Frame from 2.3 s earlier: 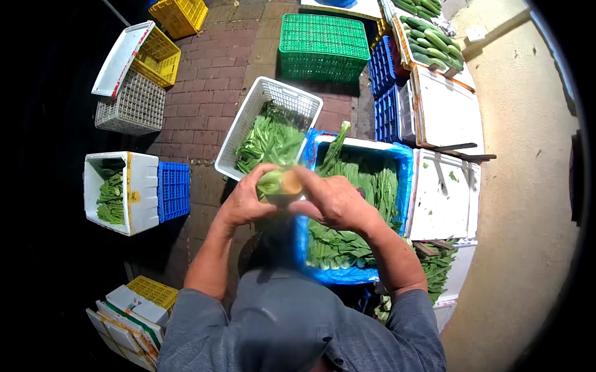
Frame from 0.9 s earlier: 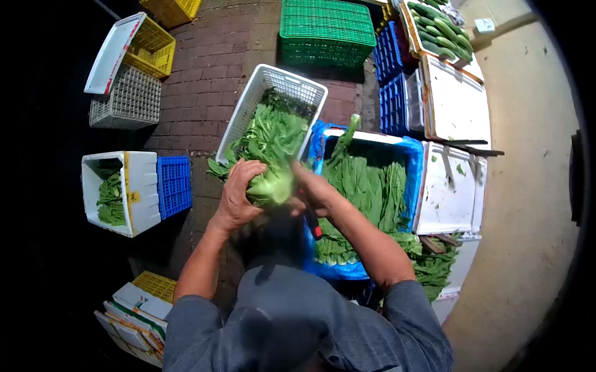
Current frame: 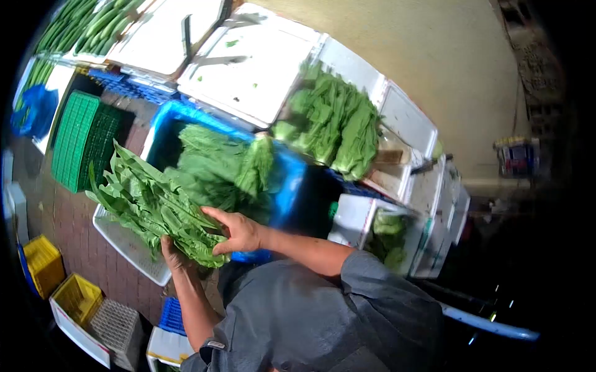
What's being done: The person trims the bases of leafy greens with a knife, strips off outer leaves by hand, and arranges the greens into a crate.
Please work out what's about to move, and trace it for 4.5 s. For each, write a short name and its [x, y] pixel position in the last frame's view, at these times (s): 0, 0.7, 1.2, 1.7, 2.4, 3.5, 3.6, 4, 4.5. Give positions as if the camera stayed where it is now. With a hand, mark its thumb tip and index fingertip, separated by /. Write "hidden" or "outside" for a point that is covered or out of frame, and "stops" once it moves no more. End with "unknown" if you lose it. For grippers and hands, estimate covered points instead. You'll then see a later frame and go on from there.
knife with red and black handle: hidden hidden hidden [346, 198] [273, 168] hidden hidden hidden [159, 296]
head of leafy lettuce: [160, 205] [341, 126] [349, 130] [337, 124] stops
head of leafy lettuce: [256, 167] [256, 167] [256, 167] [257, 161] [233, 172] [139, 278] [140, 280] [138, 293] [127, 288]
left hand: [163, 236]/[173, 214] [359, 133]/[346, 126] [346, 136]/[337, 126] [275, 142]/[263, 134] [243, 180]/[218, 158] [134, 298]/[113, 289] [136, 300]/[115, 292] [133, 306]/[119, 308] [131, 305]/[119, 317]
right hand: [218, 250]/[207, 204] [342, 159]/[343, 157] [345, 157]/[352, 155] [347, 173]/[349, 172] [280, 183]/[272, 154] [125, 288]/[112, 282] [123, 289]/[113, 286] [121, 276]/[115, 266] [123, 284]/[135, 288]

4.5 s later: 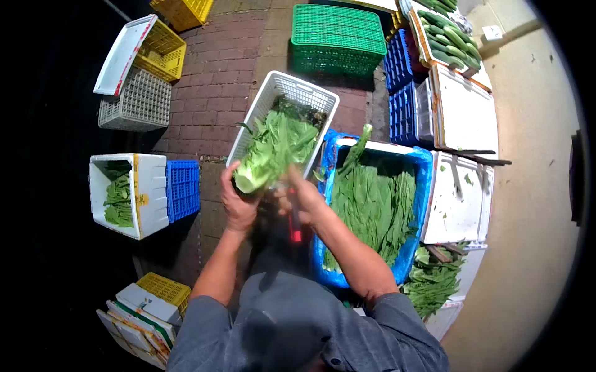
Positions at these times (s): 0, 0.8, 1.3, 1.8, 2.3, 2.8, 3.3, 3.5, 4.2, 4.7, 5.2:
knife with red and black handle: [294, 221] [354, 268] [370, 299] [380, 317] [386, 328] [376, 325] [360, 316] [360, 308] [355, 309] [443, 268] [453, 271]
head of leafy lettuce: [265, 160] [321, 198] [426, 272] [424, 313] [414, 311] [416, 309] [416, 309] [416, 309] [416, 309] [416, 309] hidden
head of leafy lettuce: hidden hidden hidden hidden hidden hidden [399, 203] [399, 203] [404, 197] [415, 232] [419, 262]
left hand: [268, 184]/[237, 163] [311, 192]/[324, 193] [440, 275]/[436, 272] [436, 325]/[435, 319] [421, 320]/[426, 306] [432, 322]/[435, 312] [393, 221]/[388, 218] [415, 190]/[401, 177] [407, 193]/[398, 180] [407, 243]/[408, 224] [393, 277]/[400, 258]
right hand: [290, 167]/[280, 179] [342, 242]/[336, 213] [412, 327]/[407, 308] [395, 329]/[397, 328] [403, 326]/[396, 322] [396, 326]/[390, 323] [376, 304]/[373, 301] [367, 297]/[365, 294] [364, 297]/[362, 296] [435, 269]/[440, 259] [442, 267]/[459, 254]

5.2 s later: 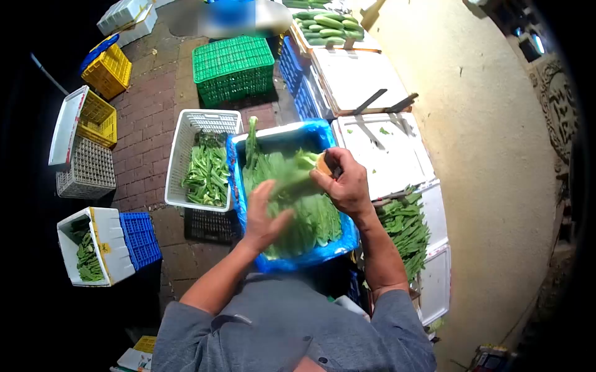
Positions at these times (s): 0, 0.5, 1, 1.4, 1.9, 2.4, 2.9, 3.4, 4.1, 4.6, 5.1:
knife with red and black handle: [335, 172] [279, 181] [232, 189] [229, 182] [220, 192] [214, 199] [188, 219] hidden hidden hidden hidden
head of leafy lettuce: [293, 179] [176, 170] [178, 176] [172, 179] [162, 189] [152, 191] [132, 169] [134, 176] [143, 179] [159, 189] [166, 194]
left hand: [287, 210]/[274, 183] [182, 175]/[201, 167] [174, 177]/[193, 171] [170, 180]/[186, 177] [163, 188]/[175, 186] [151, 191]/[163, 185] [139, 190]/[162, 170] [148, 192]/[158, 180] [165, 192]/[168, 187] [173, 194]/[177, 193] [176, 196]/[181, 197]
right hand: [318, 171]/[329, 154] [206, 196]/[211, 171] [195, 202]/[196, 168] [191, 196]/[186, 178] [183, 194]/[178, 182] [186, 176]/[190, 170] [171, 189]/[172, 194] [182, 179]/[184, 181] [186, 197]/[189, 193] [191, 196]/[193, 197] [199, 196]/[200, 196]

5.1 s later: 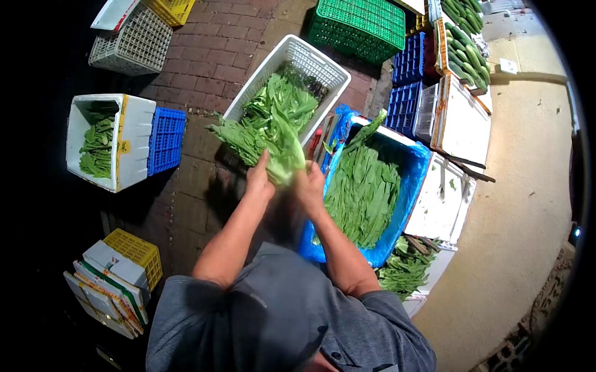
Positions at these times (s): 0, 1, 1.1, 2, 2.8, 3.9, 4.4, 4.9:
knife with red and black handle: hidden [328, 172] [332, 164] hidden [379, 319] [348, 283] [354, 265] [355, 261]
head of leafy lettuce: [261, 149] [242, 162] [232, 163] [369, 176] [406, 307] [395, 298] stops
thin lettuce stalk: [367, 131] [367, 131] [367, 131] [367, 131] hidden [368, 138] [351, 121] [360, 123]
loose outer lettuce leaves: [291, 144] [307, 122] [317, 111] hidden hidden hidden hidden hidden
left hand: [266, 150]/[267, 150] [234, 169]/[249, 167] [223, 171]/[240, 169] [341, 231]/[339, 207] [378, 277]/[377, 259] [363, 173]/[351, 161] [362, 126]/[357, 127] [349, 183]/[345, 176]
right hand: [299, 170]/[298, 168] [335, 135]/[333, 137] [339, 124]/[339, 128] [350, 215]/[356, 212] [400, 306]/[396, 309] [359, 261]/[353, 259] [363, 242]/[359, 240] [370, 245]/[367, 247]

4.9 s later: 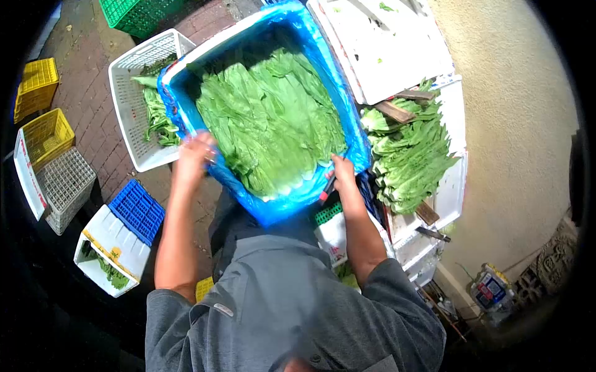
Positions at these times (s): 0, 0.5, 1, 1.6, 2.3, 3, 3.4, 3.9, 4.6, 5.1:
knife with red and black handle: [330, 184] [323, 178] [326, 178] [329, 177] [342, 184] [353, 188] [364, 203] [366, 224] [245, 218] [217, 229]
head of leafy lettuce: hidden hidden [270, 154] [270, 154] [271, 159] [274, 155] [274, 171] [282, 178] [157, 184] [144, 191]
head of leafy lettuce: hidden hidden hidden hidden [295, 150] [298, 144] [302, 156] [312, 171] [283, 184] [283, 184]
head of leafy lettuce: hidden hidden hidden [321, 118] [321, 123] [324, 120] [330, 123] [339, 149] [320, 152] [307, 154]
left hand: [207, 141]/[207, 134] [280, 189]/[283, 190] [284, 194]/[283, 189] [289, 195]/[282, 188] [288, 195]/[287, 194] [280, 180]/[285, 180] [291, 199]/[291, 194] [297, 219]/[292, 216] [162, 207]/[176, 181] [119, 214]/[135, 187]
right hand: [333, 154]/[333, 157] [323, 153]/[324, 154] [318, 160]/[322, 158] [317, 161]/[319, 161] [321, 166]/[326, 164] [335, 153]/[336, 154] [344, 173]/[345, 167] [357, 193]/[357, 192] [228, 241]/[232, 210] [158, 255]/[142, 210]

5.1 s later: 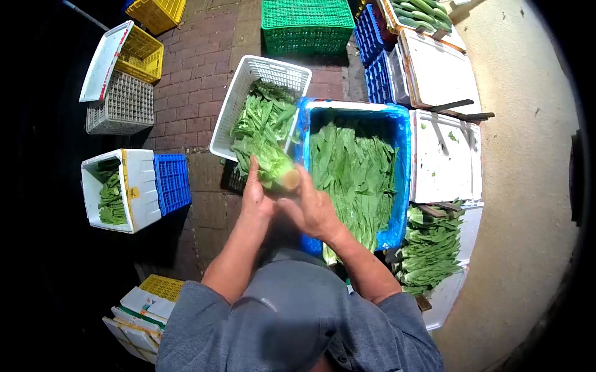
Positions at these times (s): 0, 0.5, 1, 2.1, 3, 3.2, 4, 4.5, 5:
knife with red and black handle: [344, 208] [321, 206] [297, 205] hidden [407, 248] [407, 244] [362, 286] [391, 276] [356, 255]
head of leafy lettuce: [267, 160] [258, 163] [236, 163] [339, 137] [440, 227] stops
head of leafy lettuce: [343, 223] [343, 223] [343, 223] [343, 223] [343, 223] [343, 223] [355, 229] [378, 209] [285, 148]
head of leafy lettuce: [365, 216] [365, 216] [365, 216] [365, 216] [365, 216] [365, 216] [365, 216] [392, 235] [346, 214]
left hand: [252, 156]/[273, 151] [238, 156]/[261, 151] [219, 157]/[239, 154] [335, 204]/[336, 188] [341, 235]/[333, 221] [328, 234]/[319, 224] [348, 237]/[340, 235] [381, 233]/[378, 228] [283, 146]/[296, 140]
right hand: [281, 202]/[299, 165] [268, 190]/[273, 163] [256, 172]/[250, 156] [332, 194]/[334, 182] [431, 232]/[428, 237] [431, 229]/[428, 234] [367, 255]/[368, 252] [390, 260]/[396, 245] [361, 228]/[350, 229]

